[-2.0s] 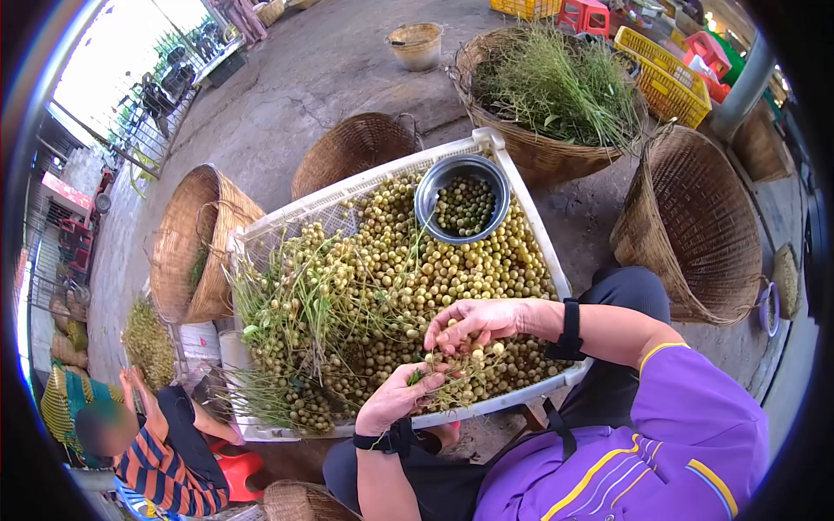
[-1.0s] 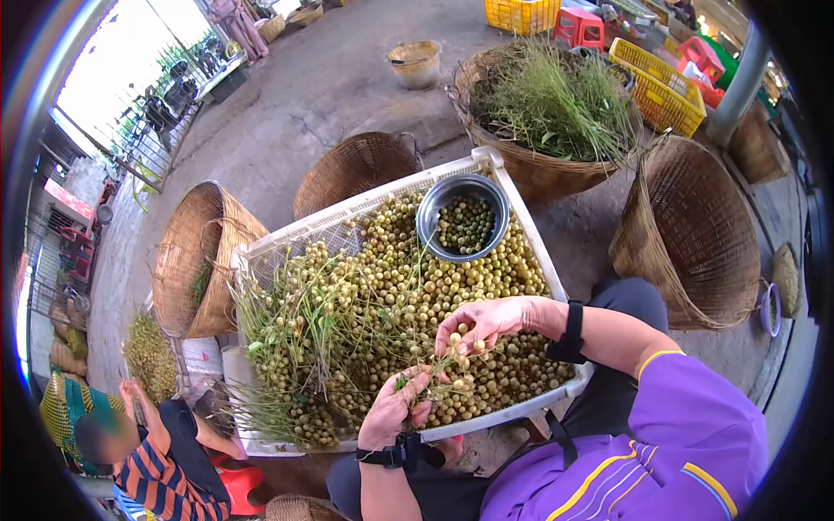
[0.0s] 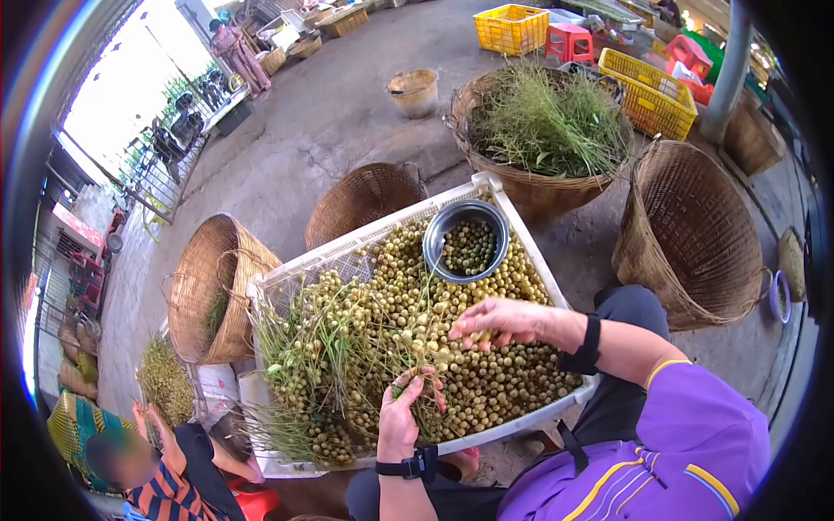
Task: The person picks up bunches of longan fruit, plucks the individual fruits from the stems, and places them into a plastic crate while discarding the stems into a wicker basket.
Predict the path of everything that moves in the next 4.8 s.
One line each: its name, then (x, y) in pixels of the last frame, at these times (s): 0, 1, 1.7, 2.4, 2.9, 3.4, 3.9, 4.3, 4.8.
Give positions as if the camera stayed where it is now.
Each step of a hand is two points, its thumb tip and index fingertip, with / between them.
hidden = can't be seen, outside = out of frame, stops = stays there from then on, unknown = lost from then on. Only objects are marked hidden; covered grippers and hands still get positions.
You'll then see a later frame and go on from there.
longan bunch with leafy green stems: (421, 361) (425, 370) (423, 373) (423, 382) (420, 379) (421, 378) (422, 380) (420, 381) (417, 392)
left hand: (418, 380)/(426, 371) (412, 378)/(426, 384) (416, 370)/(431, 376) (407, 376)/(416, 396) (411, 377)/(416, 402) (412, 375)/(417, 408) (419, 377)/(427, 396) (421, 382)/(435, 372) (413, 387)/(430, 382)
right hand: (458, 322)/(457, 337) (447, 358)/(441, 368) (441, 376)/(442, 384) (443, 376)/(436, 386) (446, 385)/(438, 389) (457, 347)/(438, 343) (474, 302)/(462, 309) (490, 293)/(473, 294) (481, 319)/(475, 314)

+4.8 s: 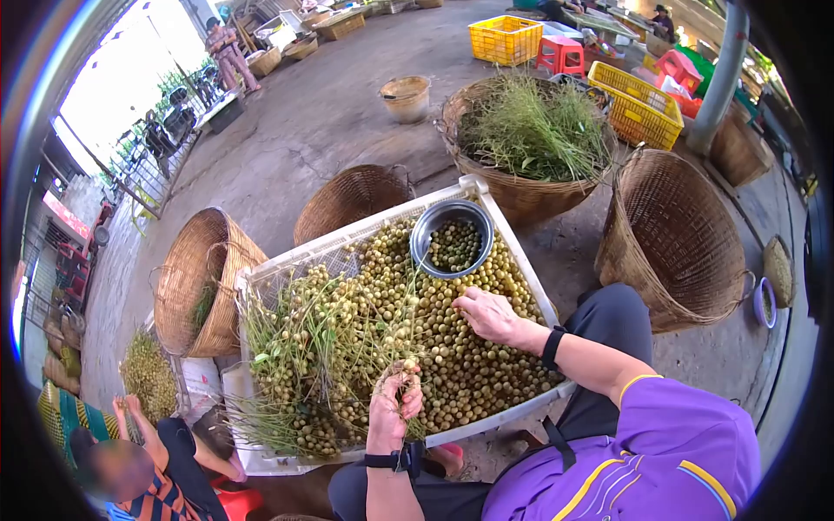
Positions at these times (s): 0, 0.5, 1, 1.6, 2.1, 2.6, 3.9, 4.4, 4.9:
longan bunch with leafy green stems: (404, 379) (413, 373) (418, 378) (423, 382) (420, 383) (423, 384) (424, 387) (416, 408) (429, 414)
left hand: (400, 373)/(416, 369) (411, 379)/(426, 383) (415, 383)/(431, 391) (421, 388)/(432, 400) (420, 389)/(432, 402) (418, 391)/(428, 404) (418, 394)/(433, 405) (415, 406)/(426, 413) (433, 413)/(440, 415)
right hand: (466, 312)/(460, 307) (438, 353)/(422, 327) (438, 362)/(421, 359) (432, 351)/(413, 354) (428, 345)/(419, 351) (467, 315)/(445, 333) (465, 321)/(445, 326) (481, 349)/(472, 366) (443, 408)/(449, 421)

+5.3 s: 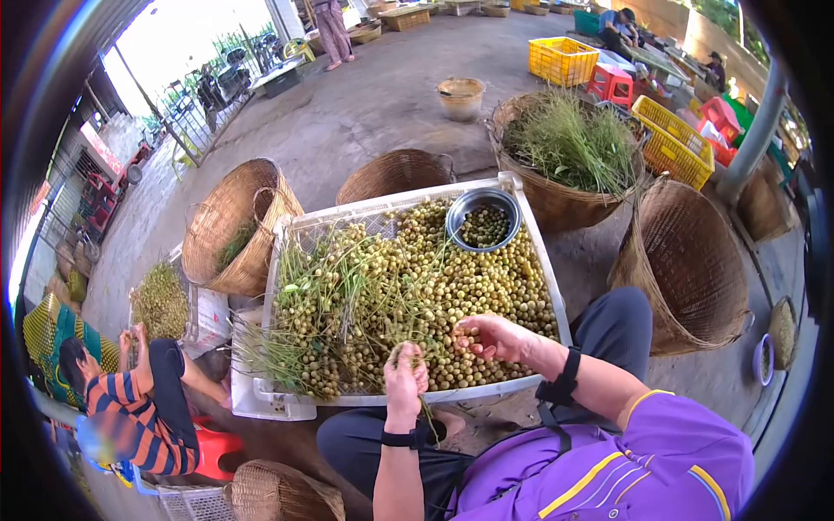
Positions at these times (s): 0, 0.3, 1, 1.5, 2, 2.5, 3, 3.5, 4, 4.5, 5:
longan bunch with leafy green stems: (409, 352) (404, 358) (486, 253) (551, 125) hidden hidden hidden hidden hidden hidden hidden
longan bunch on a slender stem: hidden hidden hidden (437, 255) (422, 240) (441, 310) (440, 342) (465, 343) (431, 322) (445, 311) (424, 307)
left hand: (406, 345)/(417, 353) (382, 340)/(398, 341) (454, 296)/(453, 263) (426, 273)/(397, 258) (416, 268)/(412, 264) (434, 326)/(431, 321) (424, 339)/(423, 334) (446, 357)/(462, 360) (436, 349)/(432, 322) (436, 341)/(444, 329) (427, 325)/(432, 323)
right hand: (463, 325)/(457, 332) (462, 330)/(460, 315) (534, 273)/(521, 261) (573, 152)/(567, 127) (537, 216)/(531, 201) (459, 300)/(454, 295) (459, 326)/(452, 325) (477, 343)/(473, 337) (470, 395)/(445, 385) (460, 325)/(449, 279) (459, 313)/(455, 306)

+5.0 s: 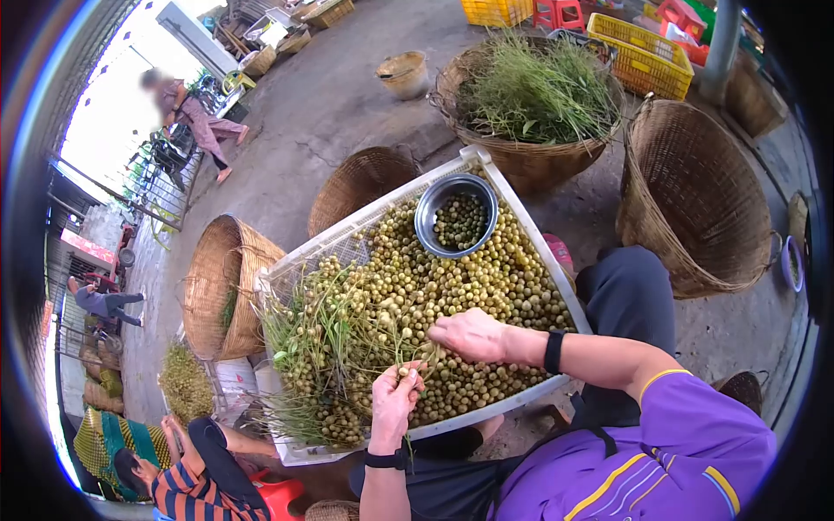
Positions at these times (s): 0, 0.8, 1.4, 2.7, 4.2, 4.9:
longan bunch on a slender stem: (405, 354) (436, 352) (433, 354) (410, 357) (420, 352) (427, 350)
left hand: (415, 370)/(422, 364) (434, 377)/(445, 375) (416, 373)/(427, 378) (399, 354)/(418, 347) (429, 357)/(432, 347) (432, 360)/(435, 350)
right hand: (449, 345)/(442, 337) (425, 296)/(413, 323) (424, 293)/(447, 316) (423, 369)/(425, 373) (434, 373)/(434, 368) (447, 374)/(448, 377)

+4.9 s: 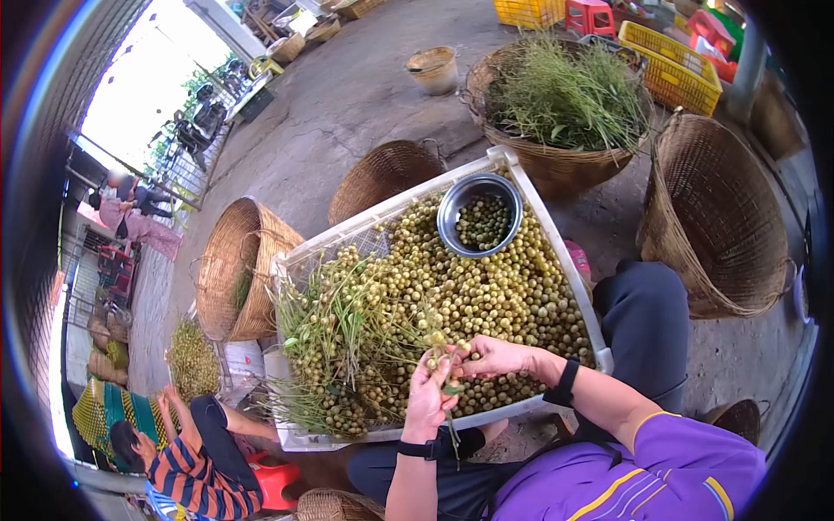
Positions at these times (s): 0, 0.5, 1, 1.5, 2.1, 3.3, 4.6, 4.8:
longan bunch on a slender stem: (440, 349) (428, 354) (435, 356) (444, 359) (446, 357) (426, 365) (442, 370) (453, 374)
left hand: (444, 360)/(448, 350) (436, 364)/(441, 361) (436, 377)/(443, 374) (445, 374)/(456, 369) (450, 365)/(455, 358) (427, 371)/(438, 363) (446, 387)/(462, 378) (447, 391)/(462, 384)
right hand: (458, 375)/(458, 378) (452, 349)/(443, 356) (470, 321)/(451, 329) (463, 333)/(468, 330) (448, 349)/(451, 351) (470, 322)/(453, 332) (472, 332)/(457, 335) (475, 333)/(449, 336)

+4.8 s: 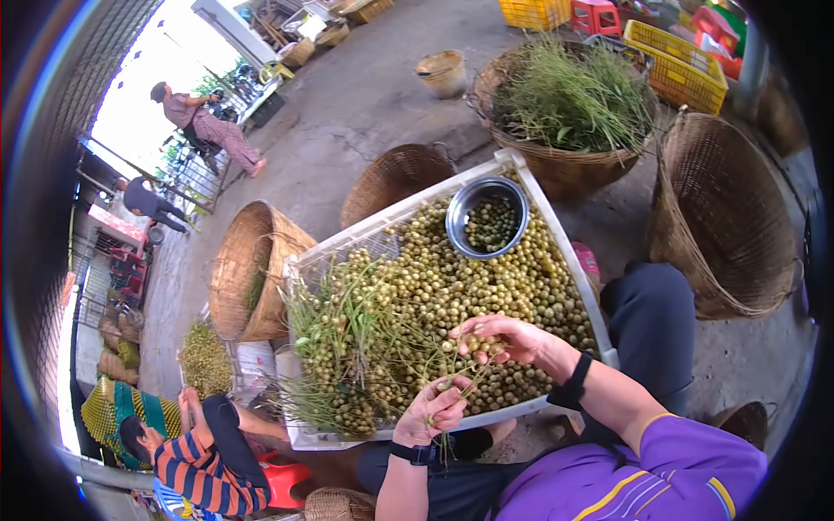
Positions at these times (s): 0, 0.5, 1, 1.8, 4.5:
longan bunch on a slender stem: (459, 373) (462, 371) (433, 363) (452, 345) hidden
left hand: (452, 389)/(467, 382) (457, 384)/(475, 388) (436, 377)/(447, 361) (449, 367)/(448, 353) (457, 508)/(459, 504)
right hand: (480, 332)/(456, 335) (466, 342)/(465, 348) (489, 316)/(475, 324) (452, 366)/(455, 365) (524, 335)/(518, 331)

